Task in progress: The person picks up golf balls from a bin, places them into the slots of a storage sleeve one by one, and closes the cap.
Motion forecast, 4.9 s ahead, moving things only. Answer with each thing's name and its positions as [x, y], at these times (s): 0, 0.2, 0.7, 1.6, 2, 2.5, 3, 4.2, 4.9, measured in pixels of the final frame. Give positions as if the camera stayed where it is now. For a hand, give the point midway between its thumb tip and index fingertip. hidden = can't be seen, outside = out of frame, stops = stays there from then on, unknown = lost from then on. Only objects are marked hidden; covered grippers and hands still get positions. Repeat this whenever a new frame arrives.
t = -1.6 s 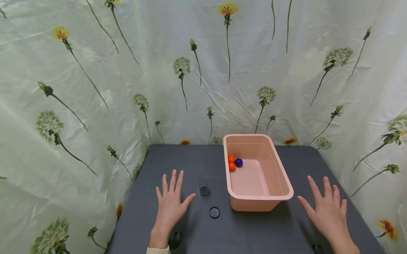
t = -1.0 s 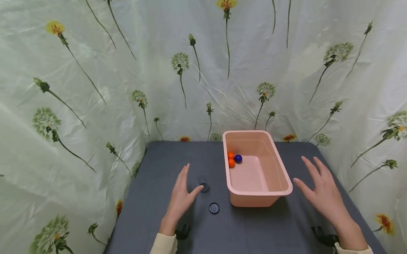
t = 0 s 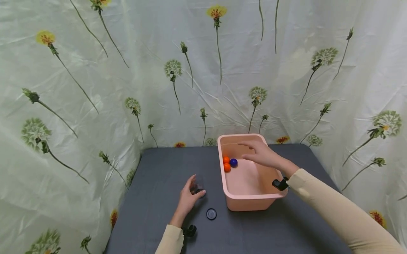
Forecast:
clear plastic golf ball sleeve: [200, 184] [200, 184] [200, 184] [197, 184] [197, 184] [197, 184] [196, 185] [205, 176] [207, 178]
blue golf ball: [233, 162] [233, 162] [233, 162] [235, 166] [237, 170] [239, 169] [237, 165] [222, 167] [222, 170]
left hand: [198, 183] [201, 186] [201, 189] [201, 189] [201, 189] [200, 189] [199, 189] [205, 179] [207, 179]
right hand: [238, 150] [233, 152] [230, 161] [233, 168] [236, 173] [237, 173] [234, 167] [218, 170] [219, 172]

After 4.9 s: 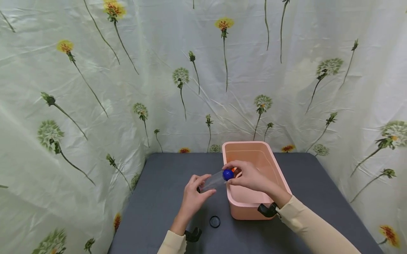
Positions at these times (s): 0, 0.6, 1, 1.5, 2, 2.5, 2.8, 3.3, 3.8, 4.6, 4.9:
clear plastic golf ball sleeve: [212, 182] [212, 181] [208, 178] [205, 178] [200, 176] [198, 175] [199, 177] [200, 177] [203, 180] stops
blue golf ball: [228, 174] [202, 188] [199, 185] [196, 185] [192, 182] [192, 183] [193, 184] [193, 185] [196, 187] stops
left hand: [212, 184] [212, 184] [207, 181] [204, 180] [199, 178] [198, 178] [200, 179] [200, 180] [203, 183] stops
right hand: [224, 177] [224, 176] [227, 170] [229, 163] [230, 169] [230, 175] [232, 180] [233, 183] [234, 181] stops

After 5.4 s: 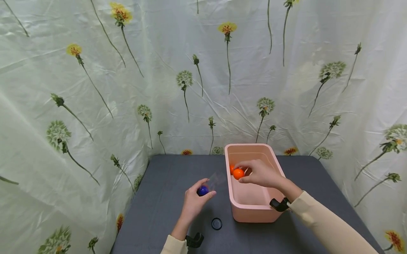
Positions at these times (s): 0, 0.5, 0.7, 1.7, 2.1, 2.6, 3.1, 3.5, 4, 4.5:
orange golf ball: [238, 174] [232, 174] [230, 175] [227, 177] [227, 176] [225, 178] [210, 185] [208, 184] stops
orange golf ball: [232, 169] [232, 169] [232, 169] [232, 169] [232, 169] [232, 169] [232, 169] [232, 169] [233, 169] [236, 178]
left hand: [210, 187] [211, 185] [211, 185] [209, 189] [211, 189] [210, 190] [207, 189] [204, 187] stops
right hand: [235, 177] [229, 178] [227, 178] [223, 180] [223, 180] [223, 180] [229, 162] [231, 162] [230, 170] [234, 180]

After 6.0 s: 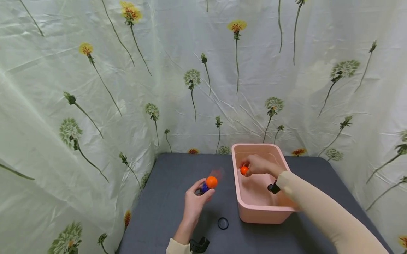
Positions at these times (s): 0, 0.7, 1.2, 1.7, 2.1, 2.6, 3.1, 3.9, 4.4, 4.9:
clear plastic golf ball sleeve: [211, 183] [212, 184] [213, 185] [216, 185] [217, 185] [220, 187] [220, 191] [219, 192] [208, 190] [198, 190]
blue golf ball: [205, 187] [207, 189] [208, 190] [210, 189] [212, 189] [213, 192] [213, 196] [211, 198] [204, 197] [194, 198]
orange golf ball: [211, 182] [213, 184] [214, 185] [216, 184] [218, 185] [220, 188] [221, 191] [219, 193] [209, 191] [197, 191]
orange golf ball: [245, 170] [249, 169] [251, 170] [252, 174] [250, 175] [244, 179] [241, 181] [226, 186] [215, 183] [200, 182]
left hand: [208, 185] [210, 187] [212, 187] [214, 187] [216, 187] [219, 191] [219, 196] [218, 196] [208, 194] [197, 194]
right hand: [241, 173] [245, 172] [247, 173] [248, 176] [246, 177] [240, 181] [237, 183] [235, 184] [230, 193] [216, 212]

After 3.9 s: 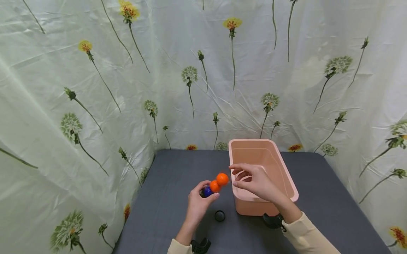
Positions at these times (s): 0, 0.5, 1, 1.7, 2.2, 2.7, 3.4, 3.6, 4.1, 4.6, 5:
clear plastic golf ball sleeve: [215, 186] [205, 184] [194, 184] [192, 186] [194, 188] [196, 189] [195, 190] [194, 189] [194, 190] [206, 194] [211, 195]
blue golf ball: [207, 191] [201, 190] [191, 191] [189, 194] [190, 196] [192, 198] [191, 198] [190, 197] [190, 198] [200, 200] [204, 199]
orange golf ball: [215, 186] [206, 185] [194, 184] [192, 187] [194, 189] [195, 190] [195, 191] [194, 190] [194, 191] [206, 195] [211, 195]
orange golf ball: [222, 179] [211, 177] [197, 175] [194, 178] [196, 181] [197, 182] [198, 183] [196, 182] [197, 182] [212, 189] [218, 189]
black round cap: [219, 216] [219, 216] [219, 216] [219, 216] [220, 216] [219, 219] [217, 219] [214, 215] [212, 204] [226, 189] [231, 185]
left hand: [214, 189] [205, 188] [193, 187] [191, 189] [193, 191] [195, 192] [194, 193] [193, 192] [194, 193] [205, 198] [211, 197]
right hand: [230, 177] [225, 185] [212, 203] [211, 218] [215, 220] [215, 224] [213, 223] [210, 219] [207, 207] [219, 193] [223, 188]

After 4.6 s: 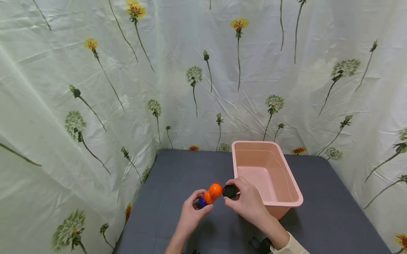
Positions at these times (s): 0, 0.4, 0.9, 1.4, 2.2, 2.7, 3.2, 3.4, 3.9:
clear plastic golf ball sleeve: [209, 196] [214, 197] [219, 198] [218, 197] [218, 194] [216, 196] [214, 192] stops
blue golf ball: [203, 202] [207, 201] [211, 202] [211, 200] [211, 198] [210, 199] [209, 197] stops
orange golf ball: [209, 197] [214, 197] [219, 198] [218, 197] [218, 194] [216, 196] [213, 192] stops
orange golf ball: [216, 190] [221, 191] [227, 193] [226, 193] [226, 190] [222, 191] [217, 188] [214, 186] [214, 186]
black round cap: [230, 191] [235, 187] [235, 188] [233, 190] [233, 187] [229, 187] [221, 182] [214, 179] [214, 180]
left hand: [208, 199] [214, 199] [219, 201] [217, 200] [217, 197] [215, 198] [215, 195] stops
right hand: [223, 195] [227, 190] [227, 192] [226, 194] [227, 189] [222, 190] [230, 188] [239, 185] [253, 184]

